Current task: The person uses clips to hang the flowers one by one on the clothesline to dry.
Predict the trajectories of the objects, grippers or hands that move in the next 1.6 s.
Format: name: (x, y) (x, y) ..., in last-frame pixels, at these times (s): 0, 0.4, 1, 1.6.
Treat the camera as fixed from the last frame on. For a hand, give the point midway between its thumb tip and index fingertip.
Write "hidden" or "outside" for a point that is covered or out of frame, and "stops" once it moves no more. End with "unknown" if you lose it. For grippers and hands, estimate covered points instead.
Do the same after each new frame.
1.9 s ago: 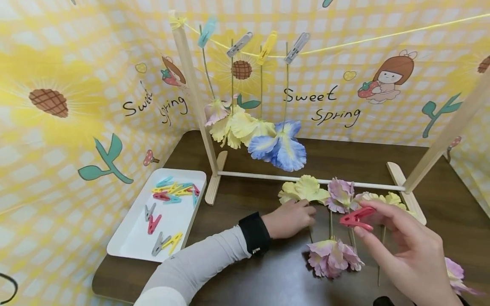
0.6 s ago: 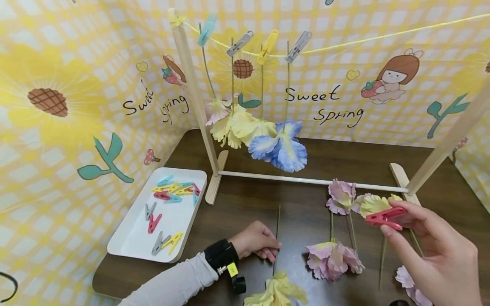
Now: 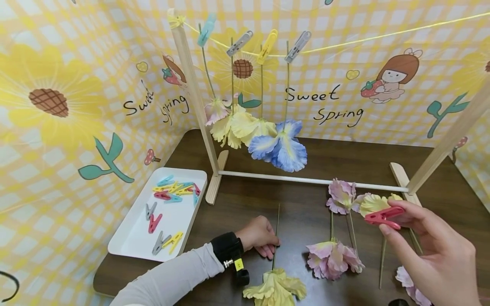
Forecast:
yellow artificial flower: (274, 286) (264, 291) (328, 176) hidden
red clothespin: (384, 217) (396, 208) (406, 63) hidden
left hand: (270, 245) (284, 249) (330, 128) unknown
right hand: (378, 214) (388, 200) (401, 62) unknown

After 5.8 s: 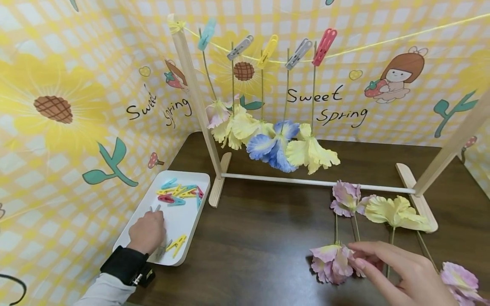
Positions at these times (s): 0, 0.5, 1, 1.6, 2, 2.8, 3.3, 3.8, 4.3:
red clothespin: hidden (164, 222) (166, 201) (244, 206) (296, 231) (315, 254) (341, 250) (346, 254) (352, 256)
left hand: (155, 223) (154, 222) (165, 204) (239, 212) (288, 236) (314, 254) (318, 223) (324, 218) (328, 225)
right hand: (342, 254) (352, 259) (352, 257) (331, 254) (322, 247) (317, 250) (340, 250) (345, 253) (351, 254)

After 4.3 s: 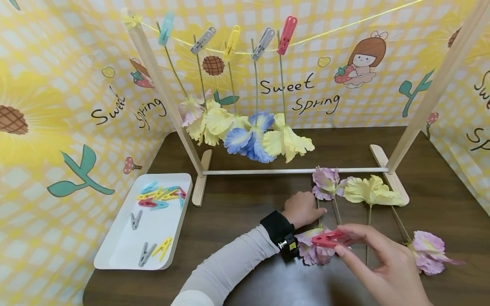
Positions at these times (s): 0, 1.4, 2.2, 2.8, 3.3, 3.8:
red clothespin: (328, 239) (332, 236) (336, 235) (357, 215) (376, 157) (353, 73)
pink artificial flower: (313, 246) (303, 241) (310, 252) (325, 232) (320, 182) (310, 159)
left hand: (310, 212) (294, 209) (303, 214) (315, 188) (310, 140) (299, 119)
right hand: (327, 238) (331, 236) (334, 234) (362, 218) (384, 157) (352, 69)

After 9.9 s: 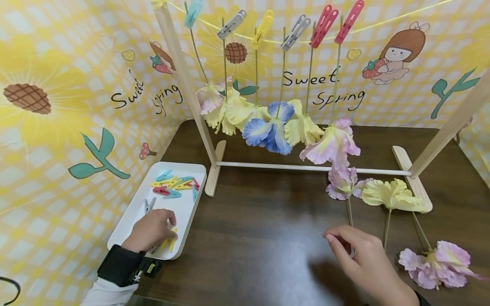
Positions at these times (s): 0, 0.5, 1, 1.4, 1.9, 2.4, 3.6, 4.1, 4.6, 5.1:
yellow clothespin: (171, 241) (172, 241) (195, 220) (241, 222) (305, 234) (327, 238) (366, 244) (369, 243) (401, 234) (403, 231)
pink artificial flower: (344, 184) (344, 184) (344, 184) (344, 184) (344, 184) (344, 184) (344, 184) (347, 184) (343, 186) (359, 215)
left hand: (169, 232) (170, 232) (190, 212) (238, 216) (295, 230) (317, 228) (346, 217) (348, 217) (346, 207) (349, 203)
right hand: (318, 237) (322, 240) (315, 236) (309, 234) (303, 233) (320, 239) (357, 246) (361, 244) (390, 235) (392, 232)

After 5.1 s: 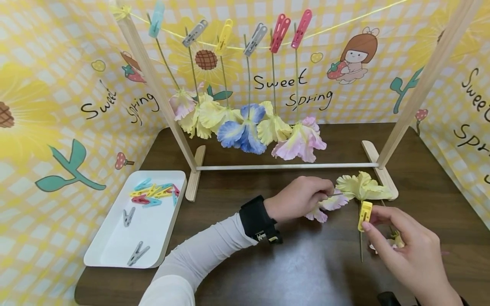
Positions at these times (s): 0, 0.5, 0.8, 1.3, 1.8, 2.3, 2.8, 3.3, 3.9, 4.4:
yellow clothespin: (365, 216) (367, 216) (364, 217) (363, 218) (362, 218) (362, 218) (379, 209) (413, 156) (411, 71) (363, 15)
pink artificial flower: (327, 205) (327, 244) (322, 260) (318, 259) (315, 256) (313, 253) (318, 252) (334, 179) (329, 136) (325, 130)
left hand: (320, 195) (327, 209) (325, 213) (317, 218) (311, 219) (307, 220) (329, 208) (348, 126) (330, 82) (320, 82)
right hand: (355, 217) (356, 217) (354, 218) (355, 219) (353, 220) (353, 219) (370, 209) (404, 156) (407, 70) (366, 16)

